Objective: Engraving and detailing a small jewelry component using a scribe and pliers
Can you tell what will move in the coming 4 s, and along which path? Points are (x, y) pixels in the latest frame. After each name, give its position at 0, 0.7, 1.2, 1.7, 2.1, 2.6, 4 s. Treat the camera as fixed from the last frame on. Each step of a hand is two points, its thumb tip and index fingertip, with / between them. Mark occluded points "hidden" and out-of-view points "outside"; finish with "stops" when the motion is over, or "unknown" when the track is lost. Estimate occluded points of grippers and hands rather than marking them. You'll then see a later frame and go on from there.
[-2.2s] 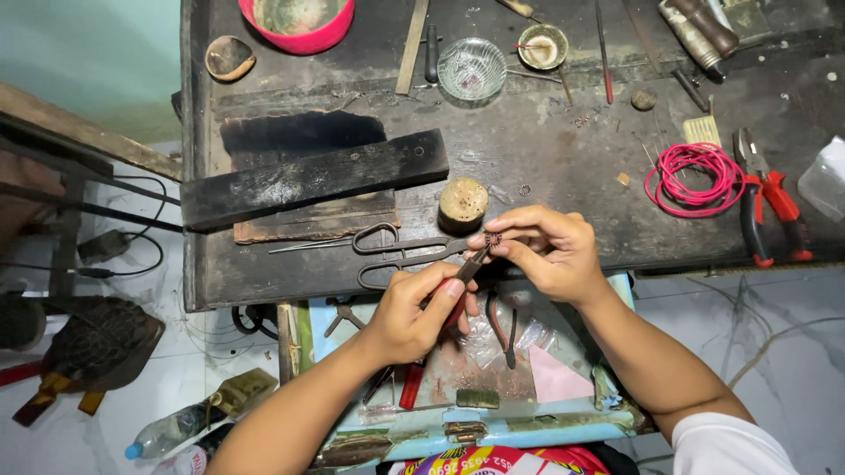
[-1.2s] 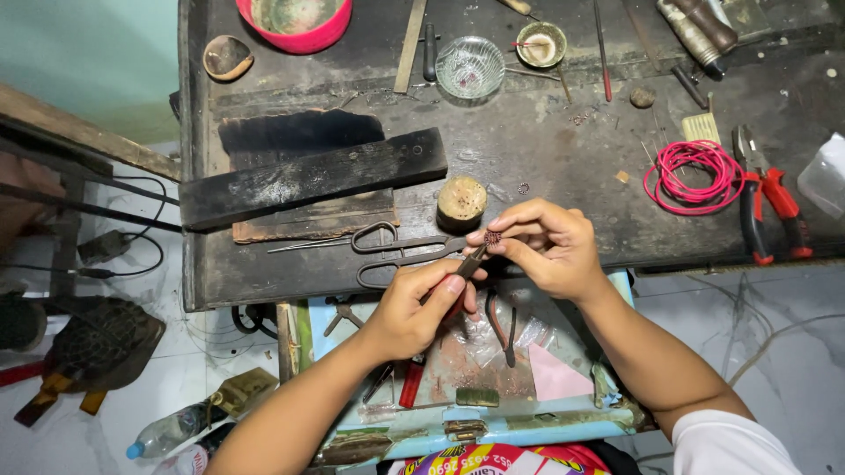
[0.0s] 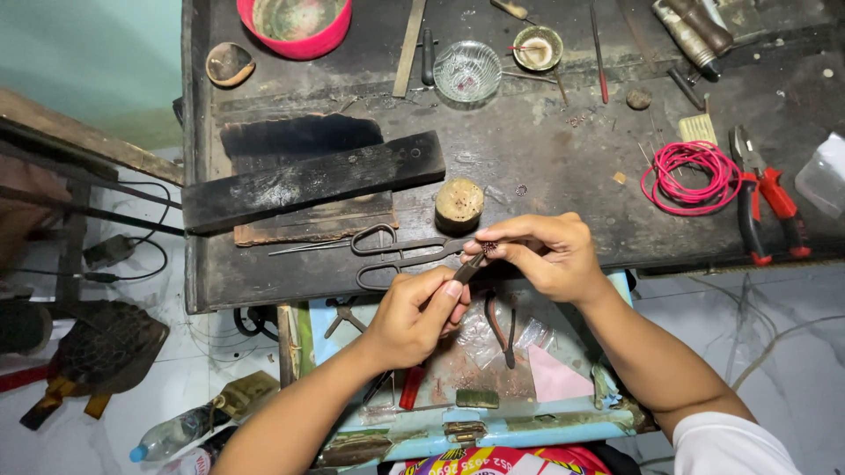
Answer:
left hand: (460, 279)/(466, 311) (458, 277)/(464, 310) (459, 282)/(465, 316) (453, 278)/(453, 309) (450, 286)/(449, 318) (456, 288)/(456, 323) (455, 281)/(462, 313)
right hand: (488, 244)/(482, 236) (489, 244)/(483, 236) (487, 247)/(488, 239) (486, 243)/(474, 238) (484, 249)/(472, 247) (483, 254)/(477, 242) (482, 259)/(490, 254)

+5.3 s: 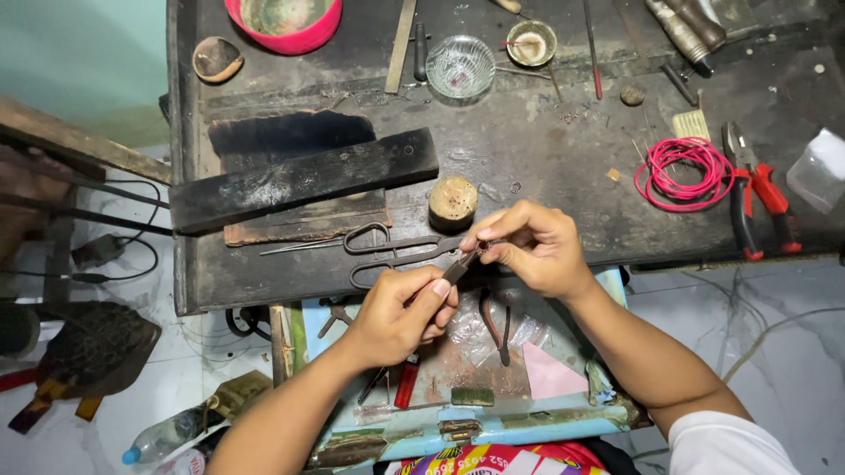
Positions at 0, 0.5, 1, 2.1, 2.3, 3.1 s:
small pliers with dark red handles: (453, 274) (450, 271) (439, 269) (460, 346) stops
small copper jewelry piece: (482, 245) (478, 246) (453, 244) (463, 233) (470, 225) (496, 196)
left hand: (446, 282)/(453, 315) (445, 280)/(455, 311) (450, 277)/(441, 311) (456, 362)/(479, 332) (447, 360)/(465, 335) (371, 326)/(366, 304)
right hand: (479, 253)/(481, 240) (473, 254)/(483, 250) (490, 236)/(479, 230) (510, 242)/(498, 223) (486, 289)/(468, 279) (496, 201)/(502, 188)

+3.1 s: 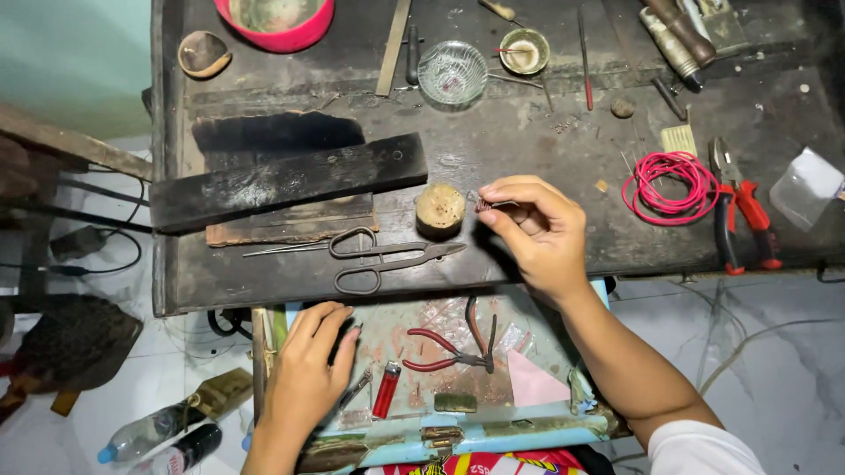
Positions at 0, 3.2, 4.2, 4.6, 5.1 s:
small copper jewelry piece: (485, 205) (481, 261) stops
red and black combination pliers: (737, 206) (737, 206) (729, 185) (697, 231) (387, 347)
right hand: (483, 213)/(489, 200) (675, 180)/(682, 166) (708, 201)/(714, 192) (691, 252)/(701, 252) (501, 246)/(500, 249)

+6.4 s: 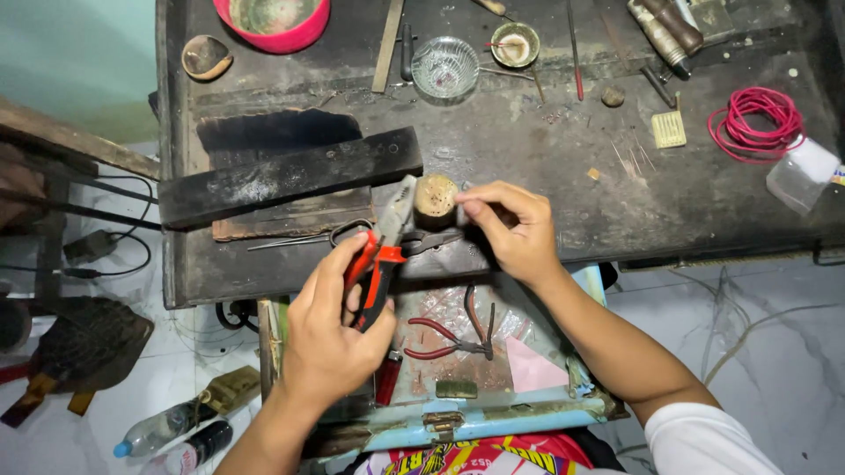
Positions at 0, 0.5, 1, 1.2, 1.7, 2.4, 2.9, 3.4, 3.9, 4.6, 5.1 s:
red and black combination pliers: (383, 251) (389, 248) (408, 236) (430, 232) (434, 228) (447, 258) (438, 240) (456, 253) (742, 183) (709, 189) (694, 199)
jeweler's saw frame: (334, 324) (334, 324) (334, 324) (334, 324) (334, 324) (334, 324) (334, 324) (334, 324) (334, 324) (332, 319) (334, 349)
left hand: (386, 305)/(359, 240) (386, 293)/(366, 238) (393, 278)/(381, 229) (408, 271)/(402, 223) (412, 270)/(417, 215) (435, 292)/(413, 255) (421, 277)/(417, 228) (458, 322)/(432, 260) (316, 341)/(295, 299) (346, 357)/(339, 347) (299, 411)/(310, 401)
right hand: (466, 203)/(459, 199) (460, 194)/(452, 195) (449, 203)/(447, 200) (456, 206)/(456, 208) (449, 215)/(452, 206) (465, 266)/(454, 248) (458, 229)/(457, 215) (451, 280)/(451, 245) (681, 205)/(750, 175) (690, 201)/(722, 165) (471, 257)/(468, 241)

